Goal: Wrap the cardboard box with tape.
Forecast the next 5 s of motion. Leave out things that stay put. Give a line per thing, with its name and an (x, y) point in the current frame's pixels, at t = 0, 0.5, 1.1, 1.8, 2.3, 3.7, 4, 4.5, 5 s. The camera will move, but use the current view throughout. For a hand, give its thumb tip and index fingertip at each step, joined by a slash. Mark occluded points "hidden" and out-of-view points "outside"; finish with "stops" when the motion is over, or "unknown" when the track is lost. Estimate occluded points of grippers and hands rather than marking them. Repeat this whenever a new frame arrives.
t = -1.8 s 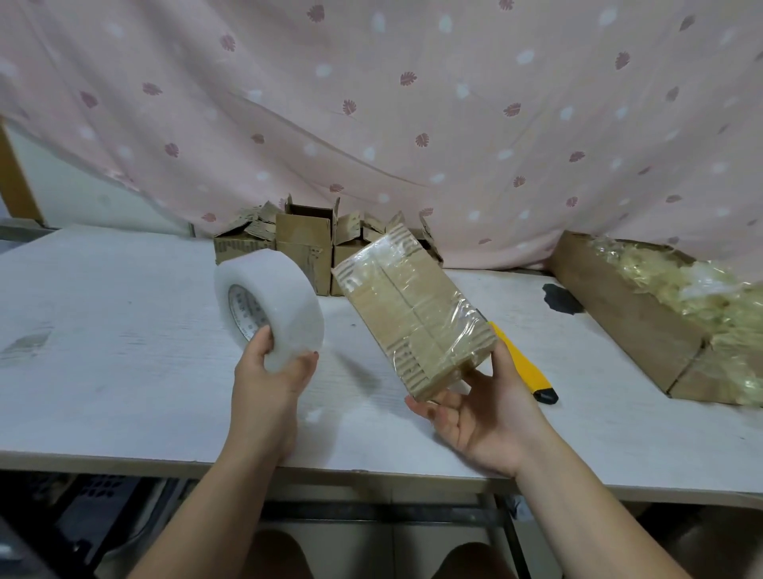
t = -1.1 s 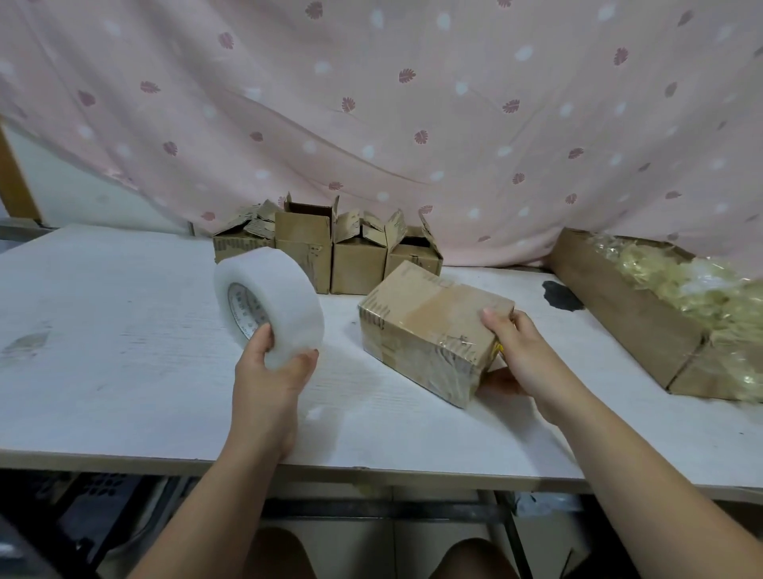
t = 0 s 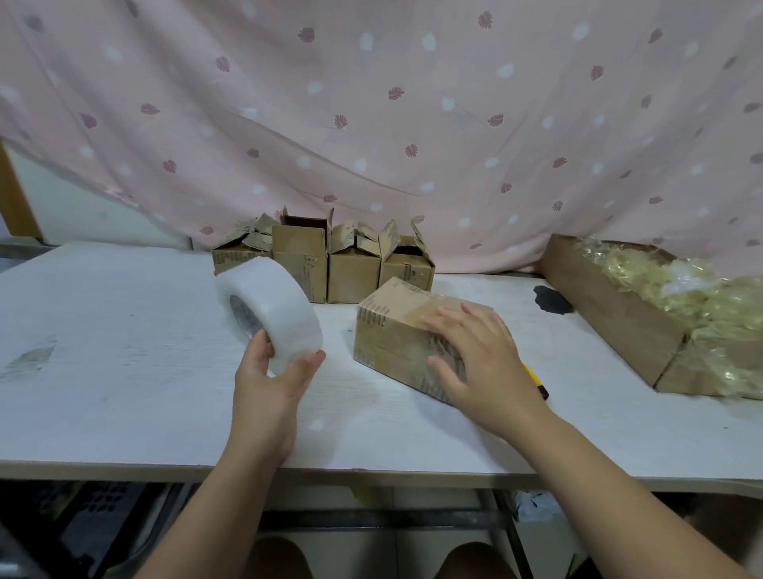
roll of clear tape: (269, 313) (429, 261) (435, 302) (443, 257) (458, 226) (445, 251) (445, 251) (441, 252) (433, 252)
left hand: (322, 351)/(299, 318) (413, 374)/(436, 301) (411, 435)/(421, 336) (367, 329)/(376, 362) (348, 319)/(357, 353) (377, 338)/(367, 354) (379, 342)/(368, 361) (364, 346)/(351, 292) (421, 361)/(389, 318)
right hand: (431, 352)/(419, 318) (403, 288)/(366, 294) (433, 272)/(428, 279) (459, 239)/(457, 208) (466, 210)/(472, 201) (458, 234)/(457, 241) (456, 233)/(457, 240) (456, 231)/(459, 239) (442, 238)/(449, 249)

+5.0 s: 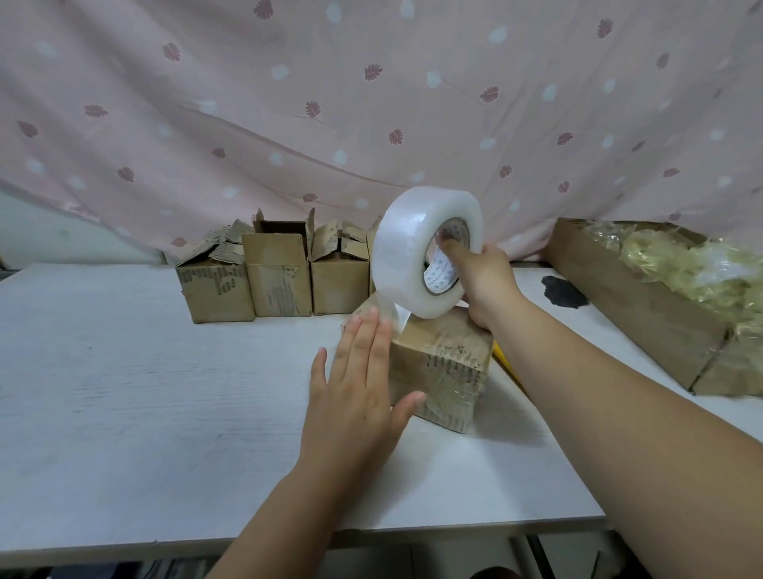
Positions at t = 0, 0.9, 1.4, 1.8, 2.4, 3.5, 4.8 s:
taped cardboard box: (420, 362) (399, 400) (398, 399) (393, 396) (392, 394) (348, 392) (332, 409)
roll of clear tape: (427, 252) (401, 273) (443, 272) (456, 276) (475, 290) (432, 282) (343, 257)
left hand: (420, 387)/(381, 334) (406, 352)/(324, 294) (404, 349)/(339, 302) (401, 352)/(341, 303) (401, 354)/(351, 307) (273, 381)/(273, 326) (286, 362)/(292, 320)
right hand: (437, 235)/(445, 248) (414, 298)/(416, 278) (449, 267)/(457, 254) (466, 268)/(471, 252) (489, 272)/(488, 264) (455, 267)/(470, 226) (346, 297)/(353, 297)

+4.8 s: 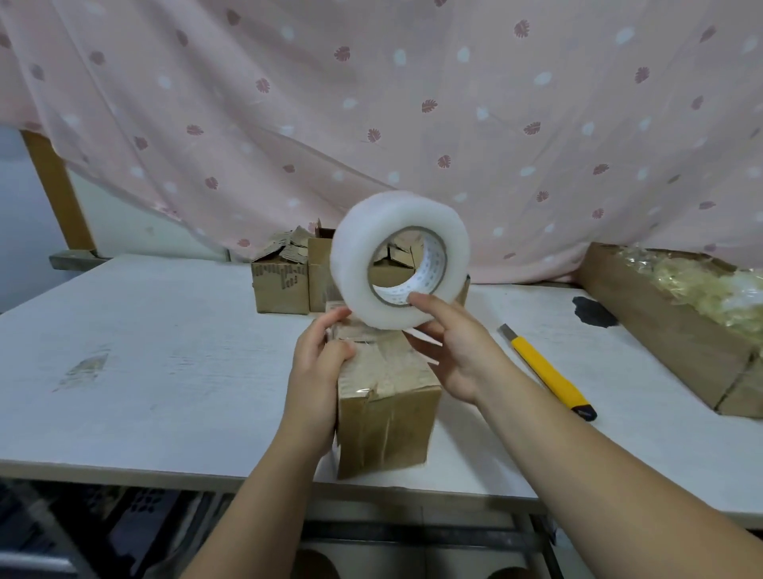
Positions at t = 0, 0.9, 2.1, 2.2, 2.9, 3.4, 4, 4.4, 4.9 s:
taped cardboard box: (384, 388) (381, 388) (400, 387) (390, 394) (372, 396) (380, 395) stops
roll of clear tape: (401, 260) (459, 289) (454, 276) (434, 275) (383, 276) (407, 276) (473, 284) (494, 312) (501, 353)
left hand: (355, 340)/(358, 308) (349, 341)/(365, 309) (352, 332)/(375, 294) (387, 297)/(393, 290) (390, 352)/(391, 330) (390, 350)/(375, 312) (393, 349)/(379, 311) stops
right hand: (402, 294)/(405, 296) (446, 316)/(453, 321) (450, 300)/(460, 286) (435, 294)/(449, 282) (396, 292)/(406, 284) (429, 294)/(433, 285) (495, 296)/(497, 291) (517, 315)/(525, 317) (526, 354)/(527, 350)

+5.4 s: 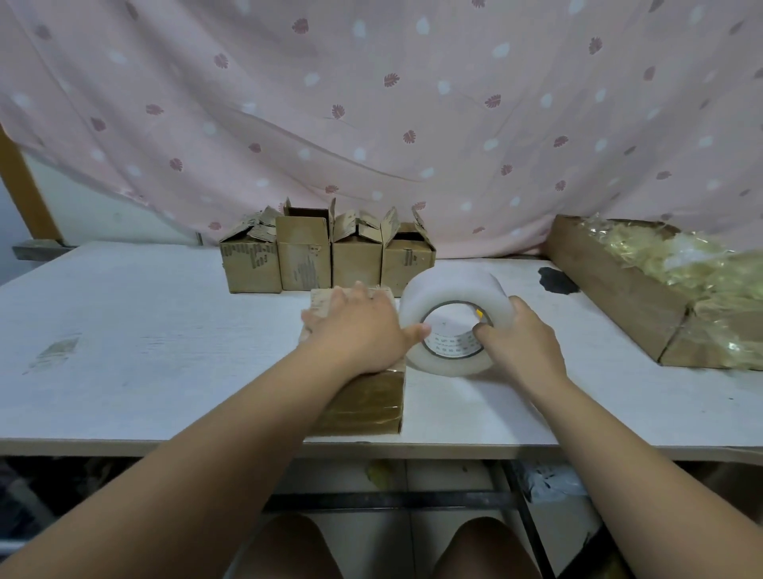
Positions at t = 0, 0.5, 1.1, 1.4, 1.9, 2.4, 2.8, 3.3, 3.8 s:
taped cardboard box: (355, 368) (362, 362) (373, 363) (365, 362) (374, 360) (373, 359) (370, 360) (366, 364) (405, 354)
roll of clear tape: (455, 320) (463, 296) (383, 231) (367, 229) (417, 232) (468, 281) (468, 316) (465, 319) (460, 251)
left hand: (427, 321)/(379, 289) (400, 301)/(401, 278) (334, 303)/(325, 273) (352, 286)/(351, 272) (351, 300)/(344, 267) (350, 303)/(348, 269) (352, 298)/(359, 269) (410, 308)/(389, 267) (392, 283)/(372, 256)
right hand: (479, 326)/(490, 319) (474, 305)/(487, 305) (378, 260)/(388, 253) (372, 257)/(379, 251) (423, 260)/(428, 251) (479, 298)/(480, 285) (478, 333)/(482, 316) (481, 330)/(487, 324) (473, 236)/(491, 238)

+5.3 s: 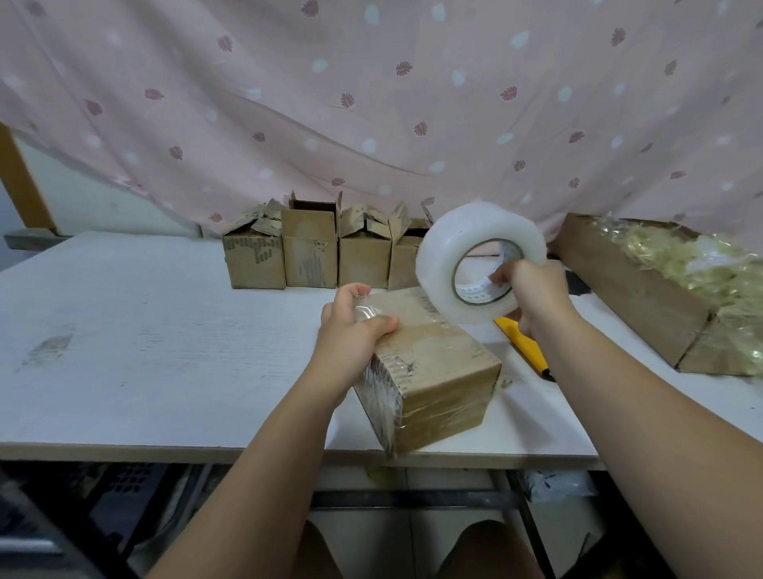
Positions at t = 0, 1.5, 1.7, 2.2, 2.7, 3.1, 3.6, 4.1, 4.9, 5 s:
taped cardboard box: (423, 368) (422, 371) (427, 375) (405, 367) (389, 374) (397, 373) (400, 372) (397, 369) (365, 374) (365, 374)
roll of clear tape: (480, 263) (496, 292) (494, 303) (498, 265) (392, 235) (404, 235) (422, 231) (498, 294) (463, 316) (464, 315)
left hand: (394, 313)/(376, 286) (394, 320)/(384, 288) (391, 309)/(402, 293) (439, 330)/(388, 280) (344, 274)/(354, 267) (388, 308)/(385, 281) (387, 309)/(380, 275) (385, 310)/(383, 278) (434, 283)/(409, 267) (454, 317)/(431, 263)
right hand: (490, 279)/(502, 263) (518, 290)/(519, 277) (516, 304)/(517, 290) (523, 257)/(524, 238) (400, 205)/(423, 179) (400, 263)/(417, 241) (431, 257)/(438, 243) (507, 307)/(511, 291) (475, 326)/(496, 288) (477, 322)/(498, 296)

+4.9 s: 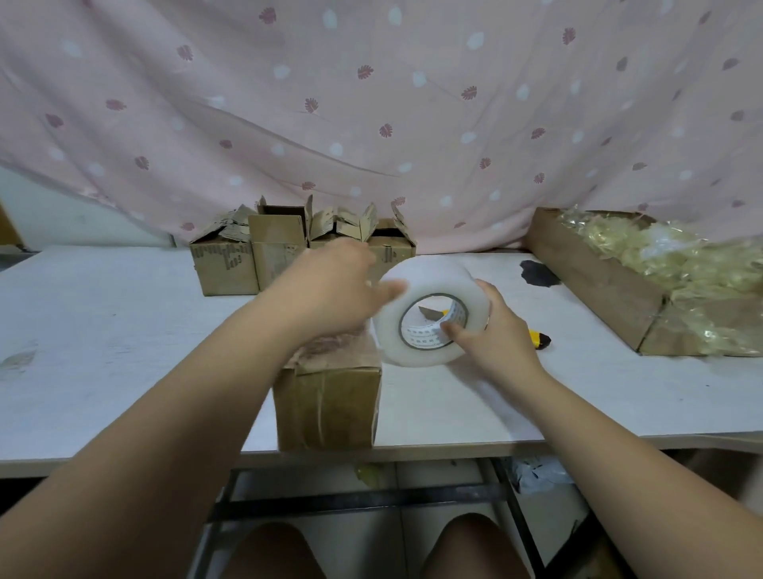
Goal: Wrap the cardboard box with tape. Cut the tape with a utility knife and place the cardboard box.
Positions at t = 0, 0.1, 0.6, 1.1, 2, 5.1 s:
taped cardboard box: (330, 372) (330, 372) (316, 365) (302, 360) (296, 301) (300, 301)
roll of clear tape: (430, 312) (432, 311) (466, 314) (467, 316) (434, 341) (458, 353)
left hand: (393, 280)/(371, 266) (415, 312)/(394, 261) (364, 313)/(388, 277) (364, 310)/(368, 266) (376, 298)/(339, 263) (394, 293)/(333, 255)
right hand: (442, 321)/(461, 283) (443, 317)/(463, 290) (491, 308)/(501, 291) (475, 317)/(493, 297) (446, 285)/(432, 318) (479, 320)/(477, 328)

